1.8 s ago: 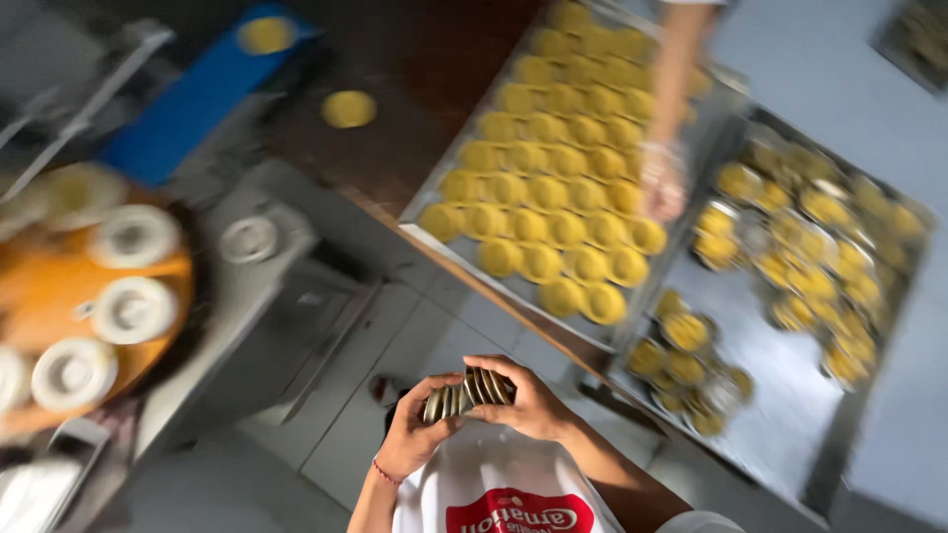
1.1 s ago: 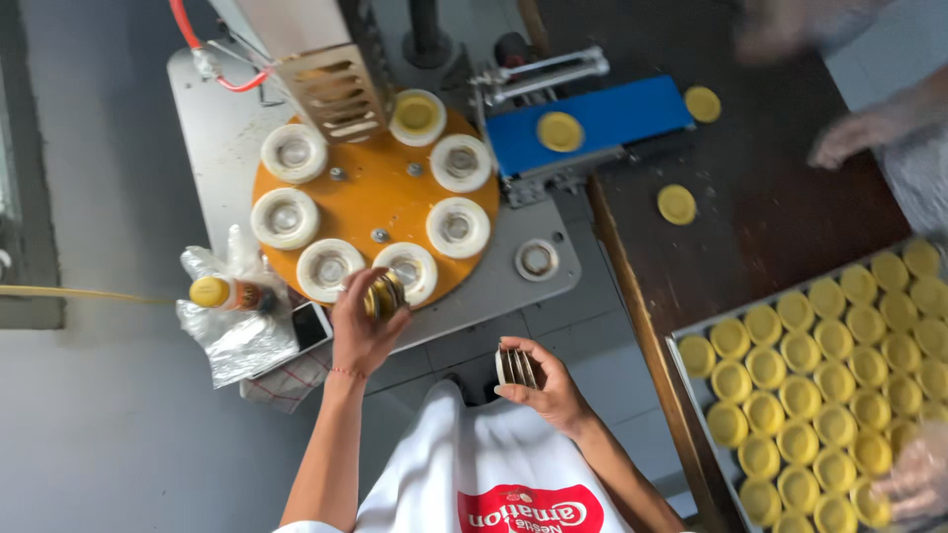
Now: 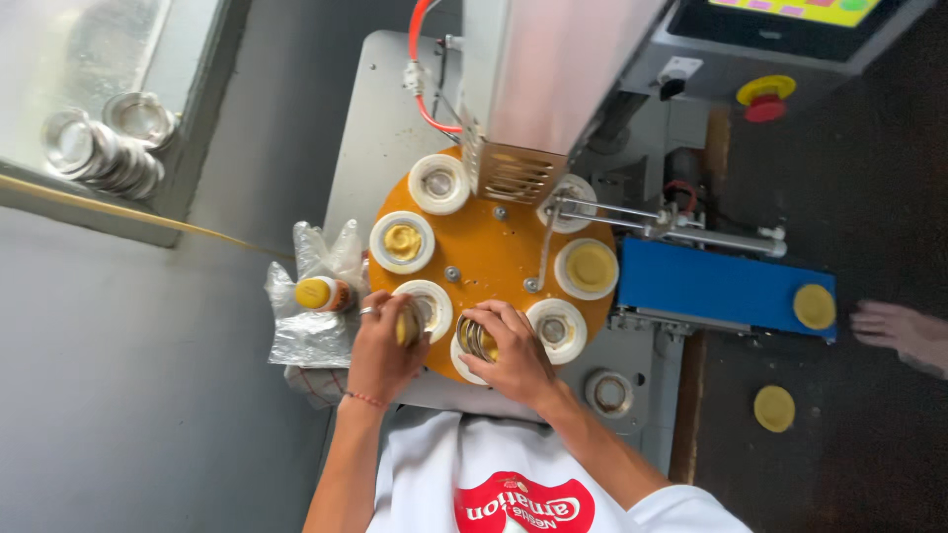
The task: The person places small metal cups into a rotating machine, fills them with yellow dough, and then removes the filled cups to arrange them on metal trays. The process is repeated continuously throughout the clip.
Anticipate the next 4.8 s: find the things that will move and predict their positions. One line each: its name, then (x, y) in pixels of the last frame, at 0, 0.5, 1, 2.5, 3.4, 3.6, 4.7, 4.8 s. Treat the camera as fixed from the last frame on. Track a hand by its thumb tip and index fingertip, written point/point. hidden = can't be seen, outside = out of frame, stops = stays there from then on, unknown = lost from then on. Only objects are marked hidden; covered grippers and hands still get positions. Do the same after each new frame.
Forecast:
stack of small metal cups with dough: (407, 324) (413, 314) (407, 357) (416, 376) (439, 378) (462, 379) (562, 328) (564, 323)
stack of small metal cups with dough: (477, 339) (492, 353) (525, 377) (491, 352) (530, 359) (546, 328) (586, 396) (590, 397)
left hand: (424, 342)/(408, 298) (439, 336)/(426, 289) (396, 337)/(420, 323) (437, 393)/(430, 371) (455, 397)/(438, 367) (481, 399)/(466, 365) (567, 349)/(563, 327) (569, 350)/(566, 329)
right hand: (466, 359)/(465, 313) (473, 370)/(488, 325) (495, 392)/(517, 348) (467, 365)/(479, 335) (499, 370)/(508, 337) (517, 333)/(532, 307) (600, 399)/(600, 392) (604, 400)/(605, 393)

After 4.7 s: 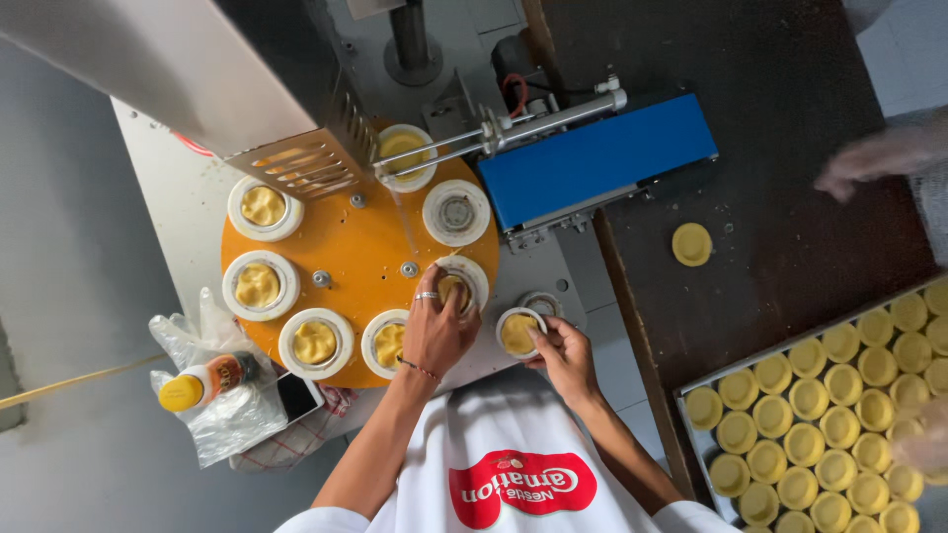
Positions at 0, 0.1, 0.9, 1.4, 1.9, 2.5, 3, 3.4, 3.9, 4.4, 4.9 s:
stack of small metal cups with dough: (518, 333) (523, 332) (480, 345) (466, 346) hidden hidden hidden hidden hidden hidden hidden
empty small metal cup: hidden hidden hidden hidden (501, 338) (545, 340) (539, 317) (540, 312) (540, 312) hidden hidden
left hand: (474, 305)/(458, 287) (477, 305)/(463, 287) (498, 375)/(467, 315) (489, 372)/(449, 320) (482, 369)/(476, 325) (433, 353)/(412, 327) (419, 365)/(392, 349) (429, 371)/(406, 348) (553, 445)/(552, 446) outside outside
right hand: (531, 330)/(531, 322) (535, 329)/(535, 320) (510, 359)/(498, 351) (488, 358)/(480, 353) (524, 342)/(520, 326) (562, 341)/(563, 330) (560, 322)/(565, 312) (526, 340)/(541, 319) (556, 447)/(558, 456) outside outside

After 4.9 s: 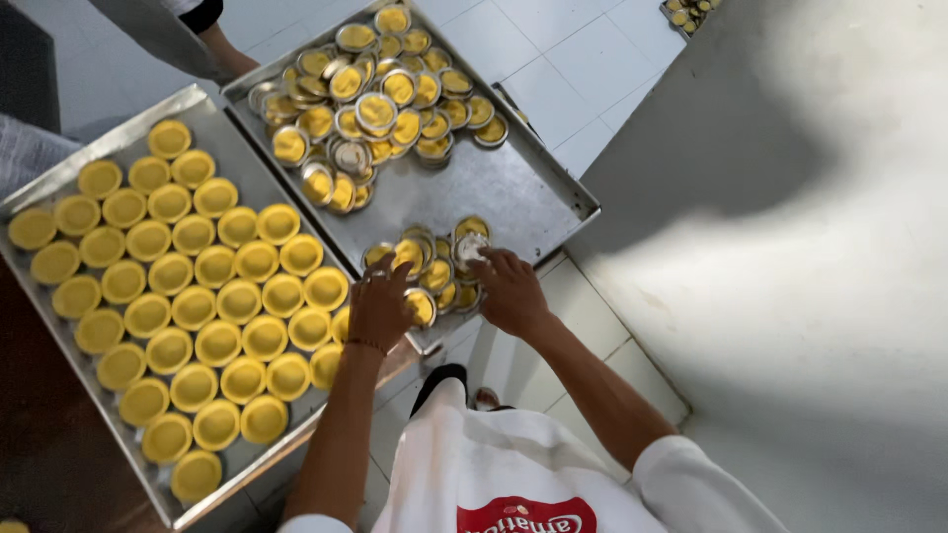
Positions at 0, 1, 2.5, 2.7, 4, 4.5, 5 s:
stack of small metal cups with dough: hidden (384, 245) (416, 240) (417, 237) (333, 384) outside outside
stack of small metal cups with dough: hidden (466, 226) (472, 226) (476, 216) (405, 281) outside outside
left hand: (409, 304)/(411, 261) (397, 276)/(403, 235) (429, 257)/(421, 220) (424, 246)/(423, 214) (304, 399)/(307, 383) outside outside
right hand: (492, 294)/(471, 266) (475, 222)/(460, 201) (494, 227)/(464, 206) (494, 235)/(491, 208) (419, 278)/(382, 273) outside outside

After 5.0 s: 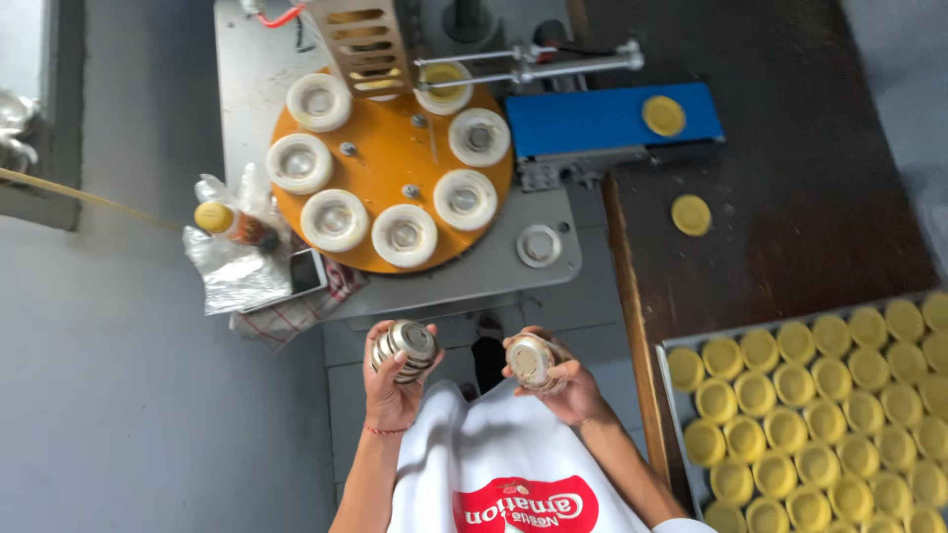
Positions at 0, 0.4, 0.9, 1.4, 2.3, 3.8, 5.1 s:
stack of small metal cups with dough: (404, 349) (322, 255) (304, 160) (303, 176) (343, 217) (403, 234) (461, 190)
stack of small metal cups with dough: (535, 361) (536, 271) (505, 233) (473, 222) (471, 222) (515, 231) (540, 233)
left hand: (406, 351)/(387, 322) (361, 252)/(315, 232) (312, 175)/(299, 137) (315, 183)/(296, 146) (356, 234)/(341, 182) (436, 246)/(419, 212) (476, 205)/(471, 188)
right hand: (556, 371)/(525, 331) (545, 287)/(521, 251) (507, 251)/(489, 221) (473, 235)/(464, 210) (465, 232)/(464, 207) (511, 237)/(509, 213) (530, 240)/(532, 217)

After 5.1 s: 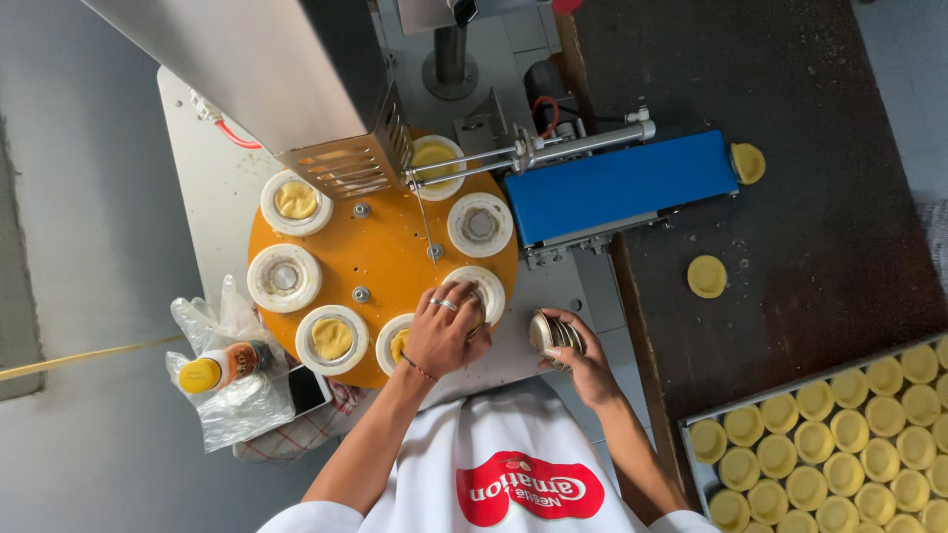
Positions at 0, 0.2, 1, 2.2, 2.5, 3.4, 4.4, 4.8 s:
stack of small metal cups with dough: (555, 335) (557, 335) (539, 347) (537, 365) (537, 364) (517, 357) (480, 349) (502, 337)
left hand: (487, 323)/(479, 304) (496, 308)/(493, 301) (502, 353)/(509, 310) (490, 360)/(467, 301) (482, 350)/(469, 308) (491, 370)/(488, 357) (438, 407)/(444, 384) (410, 385)/(411, 375)
right hand: (548, 349)/(545, 311) (548, 347)/(546, 311) (535, 358)/(521, 316) (529, 382)/(506, 345) (530, 380)/(509, 344) (499, 391)/(499, 332) (462, 362)/(460, 334) (487, 330)/(483, 326)

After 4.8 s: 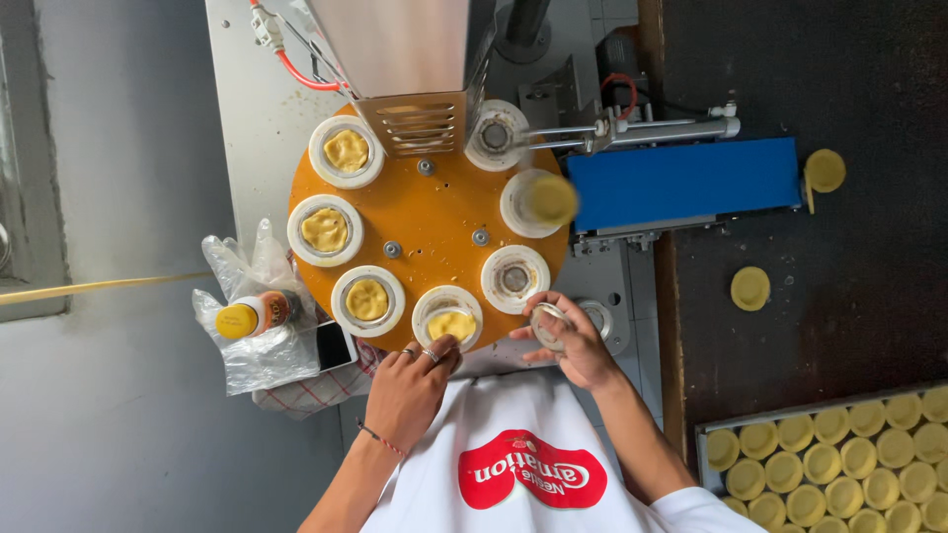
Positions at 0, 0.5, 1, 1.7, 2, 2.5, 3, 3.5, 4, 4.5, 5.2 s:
stack of small metal cups with dough: (551, 326) (548, 328) (534, 341) (521, 343) (492, 346) (476, 343) (475, 341) (497, 342) (515, 337) (628, 375) (570, 340)
left hand: (450, 360)/(452, 350) (446, 380)/(457, 368) (477, 362)/(473, 323) (479, 363)/(490, 359) (504, 364)/(489, 310) (502, 349)/(465, 307) (498, 347)/(462, 307) (470, 356)/(446, 308) (431, 313)/(406, 283) (583, 336)/(594, 338) (571, 346)/(574, 318)
right hand: (539, 317)/(531, 311) (561, 318)/(526, 307) (512, 360)/(517, 312) (524, 331)/(495, 321) (491, 346)/(476, 326) (494, 349)/(481, 336) (490, 346)/(477, 337) (510, 327)/(501, 329) (538, 331)/(531, 331) (653, 367)/(618, 340) (597, 339)/(593, 322)

